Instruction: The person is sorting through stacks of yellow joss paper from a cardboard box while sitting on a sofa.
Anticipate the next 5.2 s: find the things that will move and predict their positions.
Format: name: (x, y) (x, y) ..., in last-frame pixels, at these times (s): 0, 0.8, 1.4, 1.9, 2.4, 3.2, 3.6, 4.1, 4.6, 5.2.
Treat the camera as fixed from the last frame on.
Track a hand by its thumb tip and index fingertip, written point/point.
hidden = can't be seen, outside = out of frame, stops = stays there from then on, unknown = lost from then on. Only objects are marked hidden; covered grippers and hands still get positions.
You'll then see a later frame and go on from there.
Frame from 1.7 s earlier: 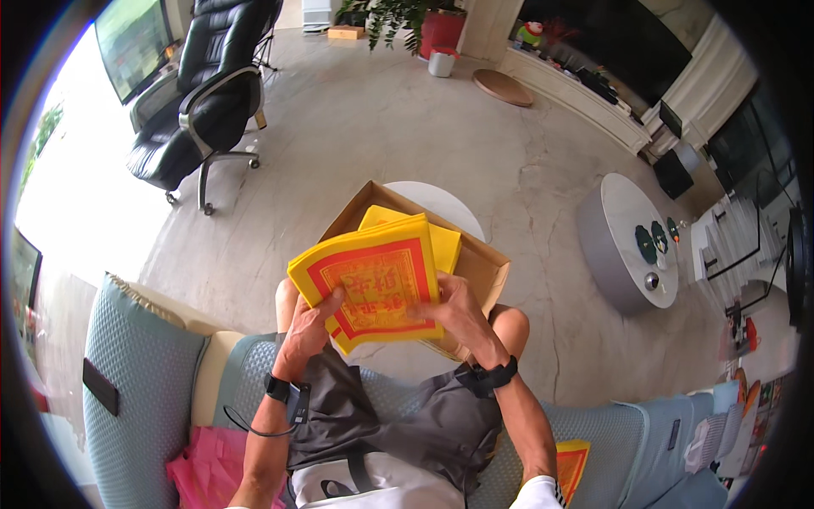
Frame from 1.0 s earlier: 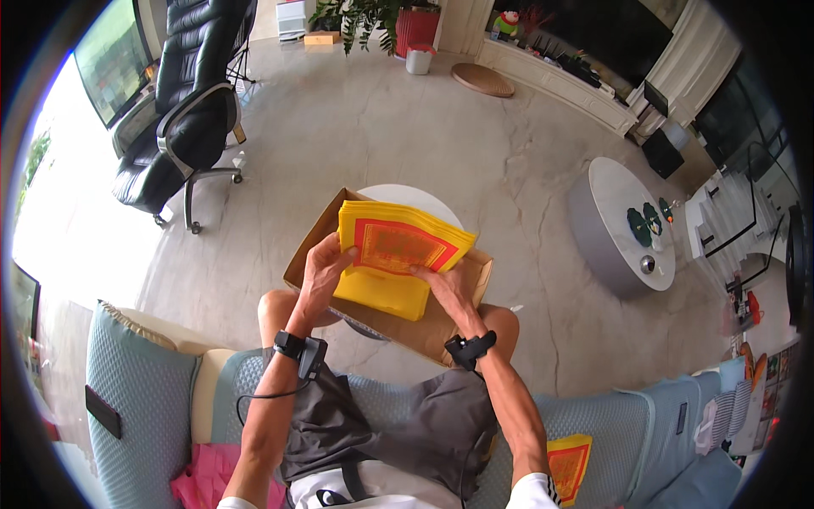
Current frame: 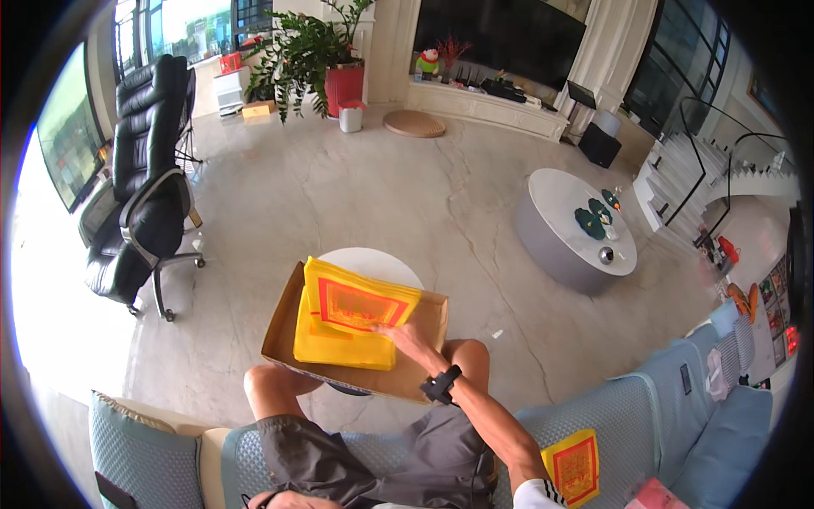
stack of red-printed yellow joss paper: (360, 302) (355, 291) (357, 302) (347, 306) (358, 292) (346, 313) (349, 309) (354, 308) stops
left hand: outside (316, 326)/(271, 271) (323, 314)/(322, 304) (315, 319)/(315, 308) (317, 323)/(314, 310) (306, 326)/(307, 312) (317, 313)/(316, 300) (317, 324)/(315, 311) (310, 318)/(313, 309) (313, 317)/(313, 308)
right hand: (371, 326)/(372, 315) (370, 315)/(372, 296) (373, 313)/(374, 300) (367, 326)/(366, 309) (365, 335)/(364, 316) (405, 314)/(403, 275) (373, 314)/(374, 305) (371, 319)/(372, 309) (373, 323)/(377, 307) (374, 328)/(376, 315)

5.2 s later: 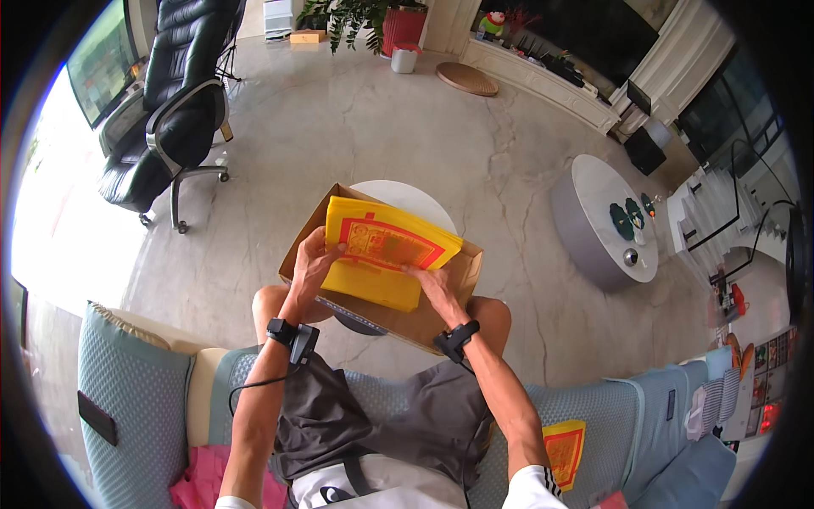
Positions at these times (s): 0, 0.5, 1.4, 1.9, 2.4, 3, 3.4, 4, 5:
stack of red-printed yellow joss paper: (388, 239) (380, 239) (373, 244) (385, 264) (458, 322) (517, 366) (594, 427) (558, 462) (558, 461)
left hand: (342, 244)/(344, 234) (335, 243)/(337, 231) (325, 221)/(331, 212) (309, 204)/(319, 204) (380, 271)/(399, 276) (458, 333)/(463, 326) (506, 368)/(508, 365) (498, 370)/(503, 370) (531, 440)/(536, 431)
right hand: (402, 267)/(406, 255) (393, 267)/(398, 249) (409, 251)/(411, 241) (423, 257)/(419, 246) (488, 317)/(484, 308) (523, 388)/(521, 379) (610, 456)/(613, 446) (564, 485)/(564, 479) (555, 485)/(555, 483)

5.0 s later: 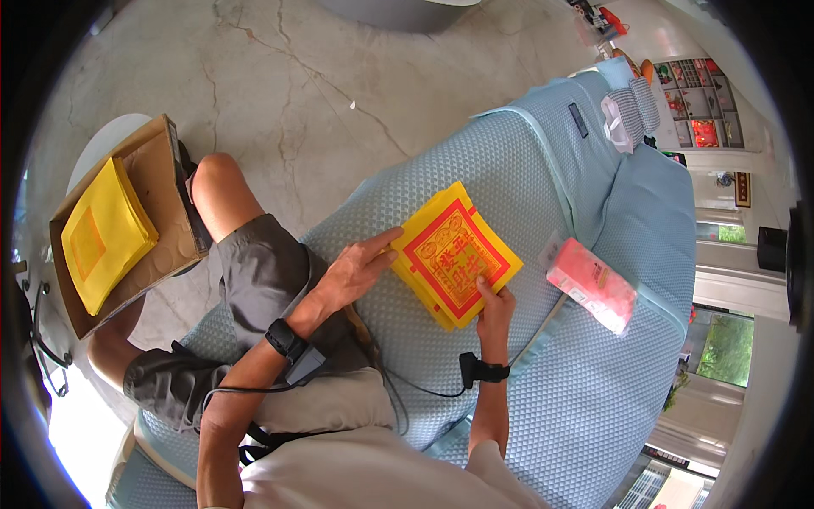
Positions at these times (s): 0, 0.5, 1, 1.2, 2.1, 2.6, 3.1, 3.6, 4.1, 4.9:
stack of red-printed yellow joss paper: (455, 255) (452, 256) (448, 257) (448, 257) (446, 257) (444, 255) (446, 260) (441, 244) stops
left hand: (394, 255)/(399, 235) (390, 256)/(396, 233) (390, 257)/(395, 233) (391, 256)/(396, 233) (390, 262)/(396, 233) (393, 264)/(396, 235) (394, 254)/(396, 222) (164, 272)/(174, 243) (113, 356)/(113, 323) (108, 355)/(110, 319)
right hand: (479, 277)/(480, 272) (478, 278)/(478, 274) (470, 279)/(484, 283) (473, 281)/(482, 283) (466, 283)/(480, 283) (467, 279)/(474, 283) (494, 276)/(516, 270) (171, 375)/(156, 366) unknown

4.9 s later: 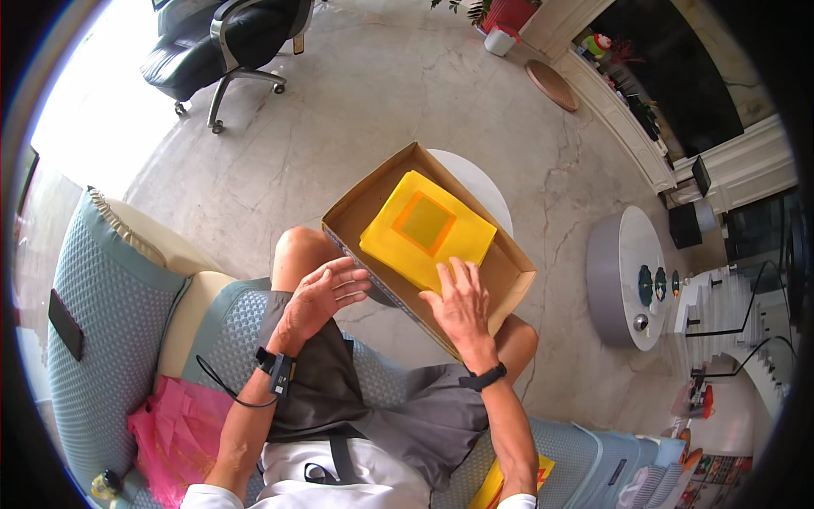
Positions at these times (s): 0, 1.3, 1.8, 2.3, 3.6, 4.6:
yellow joss sheet with gold square: (429, 232) (425, 231) (426, 227) (426, 229) (308, 267) (331, 291)
red-printed yellow joss sheet: hidden hidden hidden (447, 204) (425, 226) (393, 241)
left hand: (327, 271)/(354, 260) (331, 269)/(356, 261) (332, 269)/(355, 261) (331, 271)/(355, 262) (286, 281)/(287, 263) (323, 291)/(333, 277)
right hand: (431, 288)/(443, 271) (432, 271)/(436, 268) (410, 268)/(423, 265) (416, 264)/(428, 269) (408, 282)/(419, 268) (389, 302)/(395, 295)

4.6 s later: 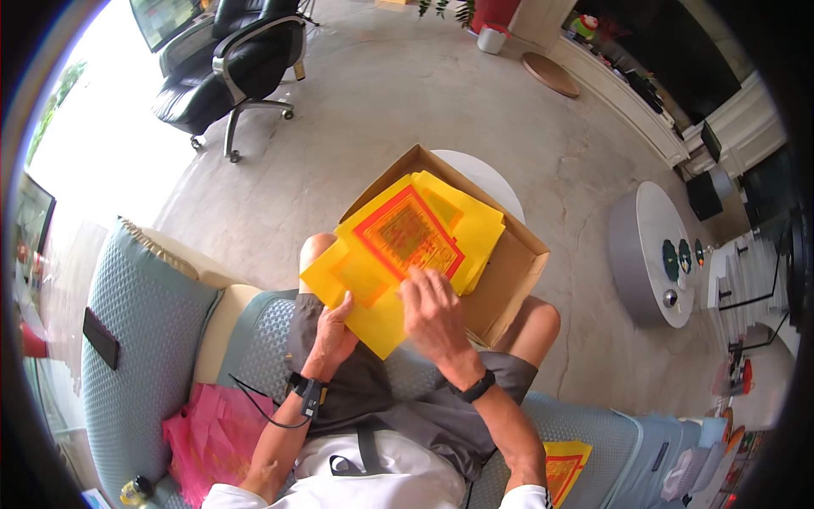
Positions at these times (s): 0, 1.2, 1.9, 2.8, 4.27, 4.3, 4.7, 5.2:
red-printed yellow joss sheet: (404, 234) (378, 279) (378, 284) (373, 285) (369, 287) (368, 287) (358, 296) hidden
yellow joss sheet with gold square: (463, 223) (463, 223) (463, 223) (463, 223) (444, 220) (444, 217) (411, 240) (388, 276)
left hand: (347, 291)/(356, 278) (345, 294)/(365, 283) (338, 294)/(367, 283) (344, 292)/(359, 284) (332, 291)/(348, 282) stops
right hand: (406, 291)/(411, 284) (369, 325)/(372, 326) (366, 331)/(367, 328) (373, 328)/(376, 325) (479, 253)/(479, 253) (483, 249)/(483, 250) (412, 304)/(410, 297) (380, 334)/(378, 324)

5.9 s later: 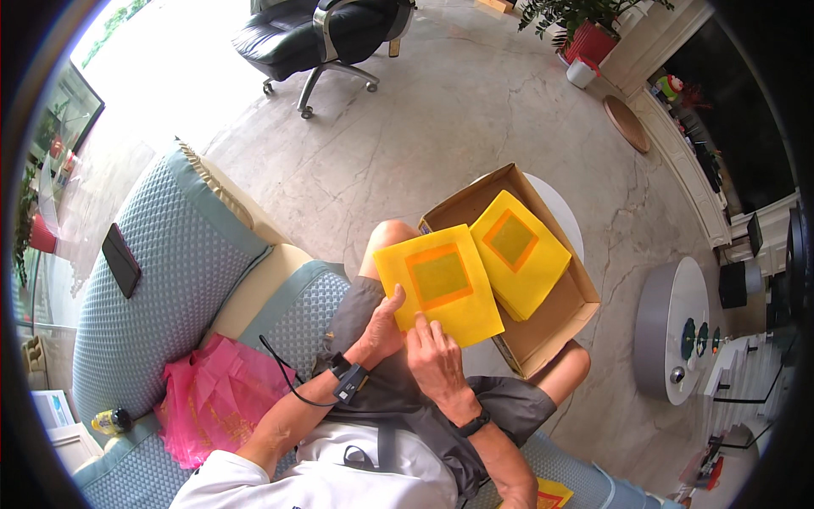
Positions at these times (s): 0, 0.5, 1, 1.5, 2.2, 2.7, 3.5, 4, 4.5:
yellow joss sheet with gold square: (439, 286) (437, 285) (439, 284) (429, 288) (421, 280) stops
left hand: (398, 285)/(420, 281) (404, 287)/(422, 281) (394, 284)/(413, 280) (390, 280)/(410, 276) (378, 276)/(397, 269) stops
right hand: (416, 341)/(418, 336) (417, 341)/(417, 337) (409, 347)/(415, 342) (512, 308)/(528, 289) (514, 303)/(514, 301) (514, 300)/(512, 302) (530, 325)/(526, 312) outside (522, 311)/(532, 309)

